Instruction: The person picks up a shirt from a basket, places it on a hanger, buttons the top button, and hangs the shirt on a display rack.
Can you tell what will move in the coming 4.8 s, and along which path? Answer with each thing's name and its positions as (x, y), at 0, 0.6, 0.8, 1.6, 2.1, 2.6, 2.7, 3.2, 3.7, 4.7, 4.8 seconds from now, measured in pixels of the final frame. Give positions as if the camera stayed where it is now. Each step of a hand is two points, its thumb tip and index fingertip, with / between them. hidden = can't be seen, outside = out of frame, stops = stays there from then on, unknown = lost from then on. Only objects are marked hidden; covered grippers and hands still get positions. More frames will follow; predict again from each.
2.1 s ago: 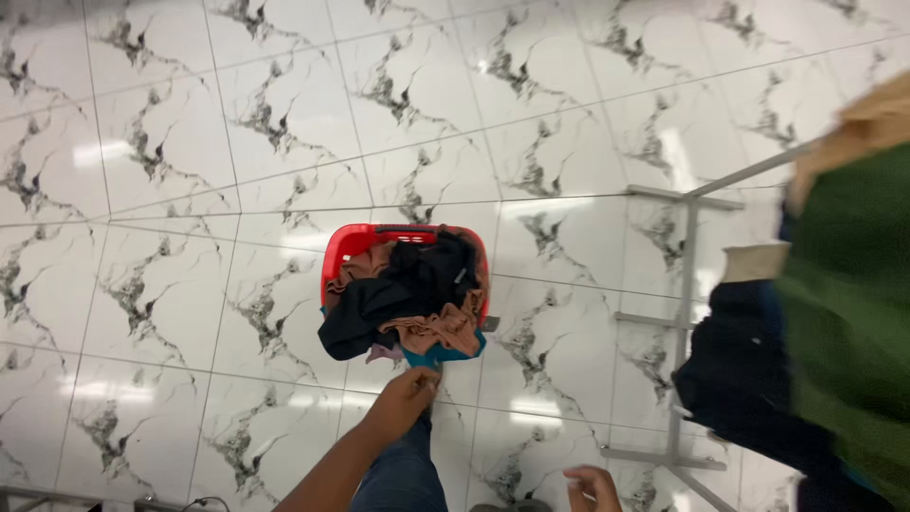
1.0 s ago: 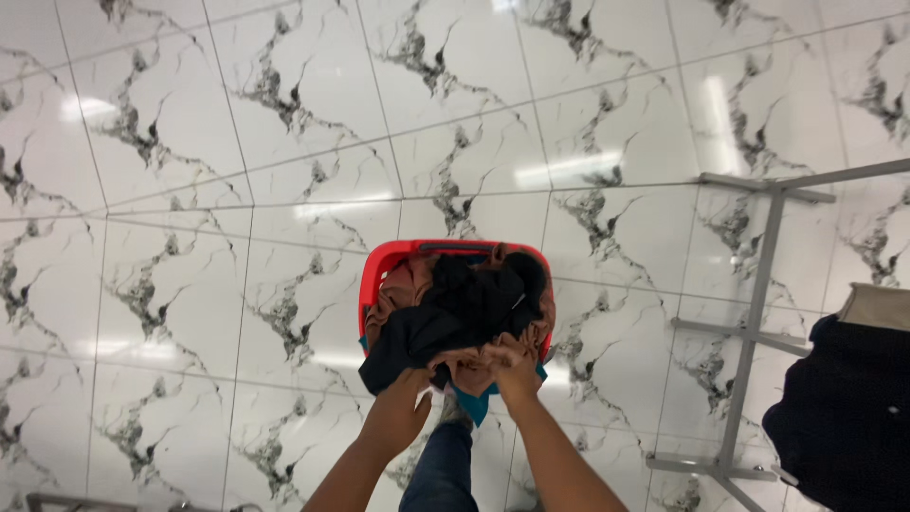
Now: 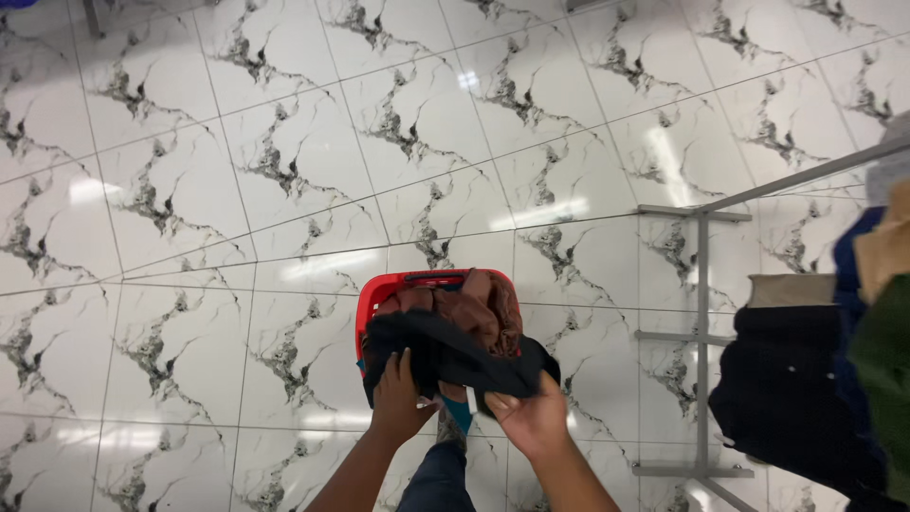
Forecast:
black button-up shirt: (452, 353) outside outside outside outside outside outside outside outside outside outside
left hand: (442, 404)/(407, 348) (572, 420)/(575, 415) (627, 504)/(631, 508) outside outside outside outside (856, 469)/(847, 477) outside outside outside
right hand: (525, 363)/(520, 375) outside outside outside outside outside outside outside outside outside outside

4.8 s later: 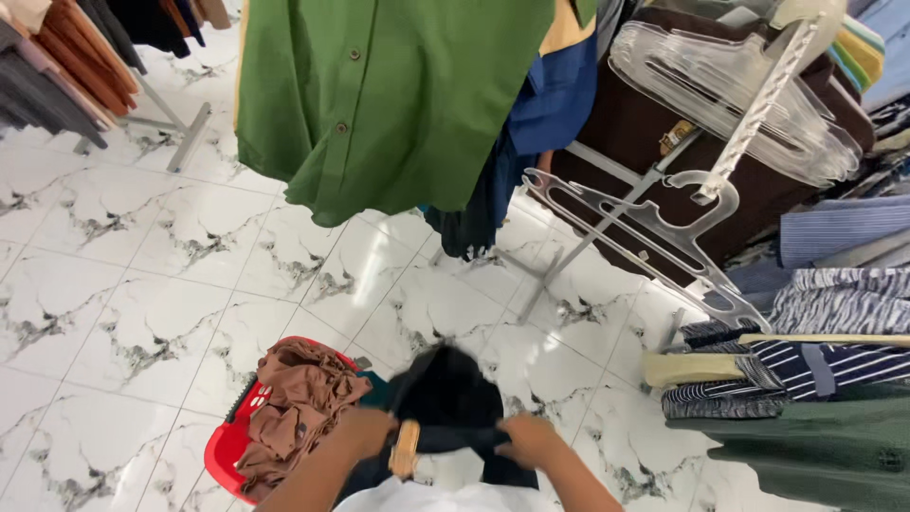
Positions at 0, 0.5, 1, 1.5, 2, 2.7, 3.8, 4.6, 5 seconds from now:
black button-up shirt: (444, 412) (442, 387) (477, 393) (517, 361) (520, 391) (448, 382) (496, 370) (547, 414) (543, 417)
clear plastic hanger: (657, 239) (657, 239) (657, 239) (657, 239) (657, 239) (645, 215) (598, 413) (584, 428) (590, 425)
left hand: (384, 440)/(386, 437) (372, 463)/(378, 453) (401, 338)/(409, 306) (501, 328)/(494, 329) (493, 301)/(492, 293) (453, 279)/(443, 293) (544, 297)/(519, 266) (592, 351)/(579, 298) (606, 343)/(589, 302)
right hand: (494, 445)/(504, 443) (509, 457)/(505, 442) (552, 382)/(537, 364) (548, 429)/(530, 405) (680, 334)/(706, 304) (689, 291)/(676, 281) (642, 486)/(626, 485) outside/(586, 486) outside/(573, 492)

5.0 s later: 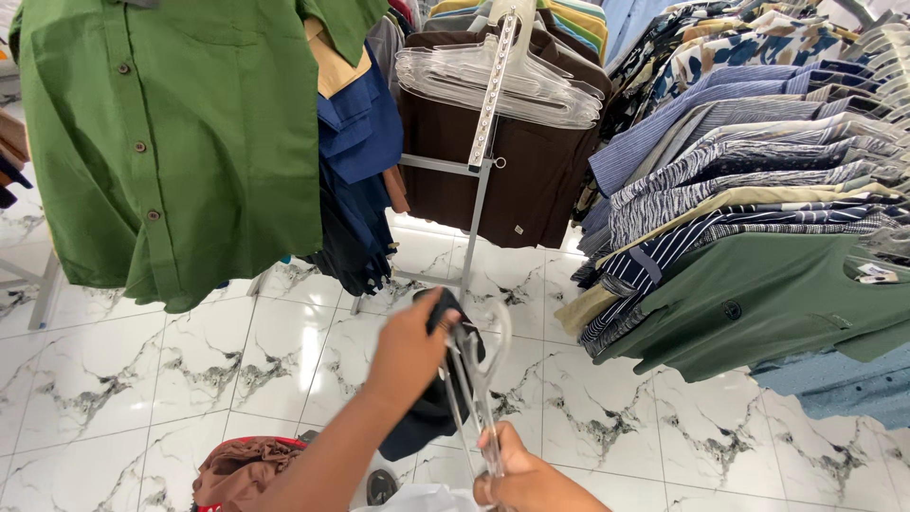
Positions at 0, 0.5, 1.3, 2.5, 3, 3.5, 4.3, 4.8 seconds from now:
black button-up shirt: (429, 398) (385, 370) (469, 321) (536, 348) (509, 359) (498, 354) (458, 401) (436, 392)
clear plastic hanger: (473, 387) (479, 395) (500, 363) (621, 319) (560, 342) (548, 339) (502, 361) (463, 327)
left hand: (453, 312)/(436, 286) (388, 276)/(382, 274) (457, 359)/(461, 328) (461, 422)/(481, 399) (482, 387)/(478, 386) (504, 382)/(490, 380) (452, 373)/(441, 379) (415, 338)/(408, 325)
right hand: (485, 491)/(482, 450) (540, 473)/(534, 469) (502, 431)/(509, 402) (546, 359)/(563, 346) (503, 379)/(514, 372) (500, 370)/(497, 381) (473, 381)/(476, 381) (535, 354)/(556, 377)

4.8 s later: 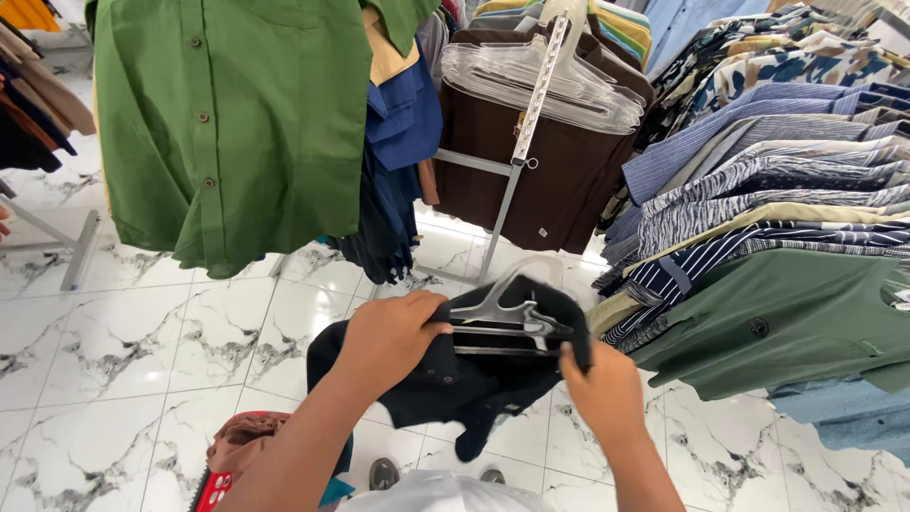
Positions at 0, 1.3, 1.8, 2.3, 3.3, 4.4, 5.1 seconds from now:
black button-up shirt: (462, 377) (451, 363) (534, 395) (488, 408) (370, 387) (349, 355) (497, 371)
clear plastic hanger: (495, 316) (539, 353) (517, 349) (507, 348) (332, 339) (378, 325) (527, 342)
left hand: (448, 321)/(442, 309) (322, 281)/(360, 289) (447, 341)/(433, 345) (407, 306)/(414, 324) (228, 315)/(248, 325) (277, 288)/(295, 293) (381, 283)/(398, 281)
right hand: (561, 351)/(580, 375) (653, 384)/(652, 381) (625, 385)/(635, 391) (657, 396)/(637, 381) (501, 435)/(511, 447) (480, 374)/(501, 339) (610, 404)/(609, 405)

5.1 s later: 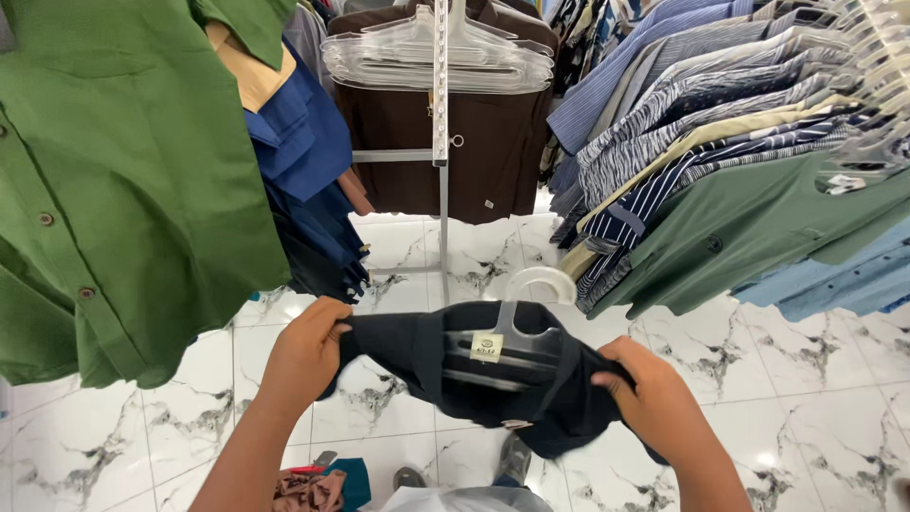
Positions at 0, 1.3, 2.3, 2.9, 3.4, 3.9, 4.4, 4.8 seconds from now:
black button-up shirt: (483, 381) (498, 313) (466, 348) (460, 336) (461, 363) (480, 364) (503, 381) (474, 374)
clear plastic hanger: (505, 341) (555, 267) (468, 275) (429, 284) (483, 320) (556, 311) (562, 319) (545, 331)
left hand: (334, 329)/(352, 321) (430, 324)/(410, 312) (384, 299)/(375, 308) (338, 311)/(335, 311) (356, 337)/(357, 340) (219, 306)/(249, 270) (364, 321)/(369, 308) (348, 291)/(361, 302)
right hand: (602, 376)/(601, 377) (629, 309)/(628, 304) (643, 320)/(658, 283) (685, 335)/(673, 314) (568, 334)/(592, 344) (609, 352)/(624, 354) (613, 361)/(625, 362) (611, 368)/(619, 369)

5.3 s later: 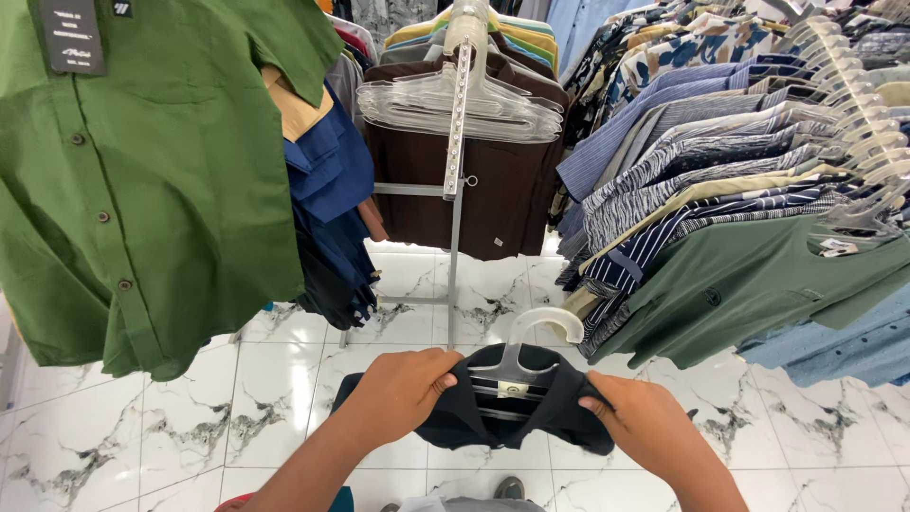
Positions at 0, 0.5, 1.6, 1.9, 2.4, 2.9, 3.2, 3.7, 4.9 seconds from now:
black button-up shirt: (491, 412) (504, 419) (484, 385) (491, 390) (482, 396) (492, 403) (499, 405) (491, 401) (463, 378)
clear plastic hanger: (509, 374) (493, 370) (509, 339) (498, 345) (491, 351) (502, 350) (496, 358) (505, 344) (500, 361)
left hand: (449, 374)/(448, 379) (464, 383)/(436, 385) (312, 352)/(319, 350) (390, 376)/(382, 341) (375, 365)/(365, 365) (385, 363)/(380, 333) (415, 384)/(385, 394) (425, 380)/(402, 402) (465, 392)/(417, 354)
right hand: (584, 396)/(608, 410) (579, 382)/(580, 385) (560, 357)/(581, 362) (551, 361)/(574, 363) (545, 368)/(576, 376) (552, 366)/(576, 372) (546, 370)/(573, 376) (548, 341)/(553, 310) (493, 349)/(516, 369)

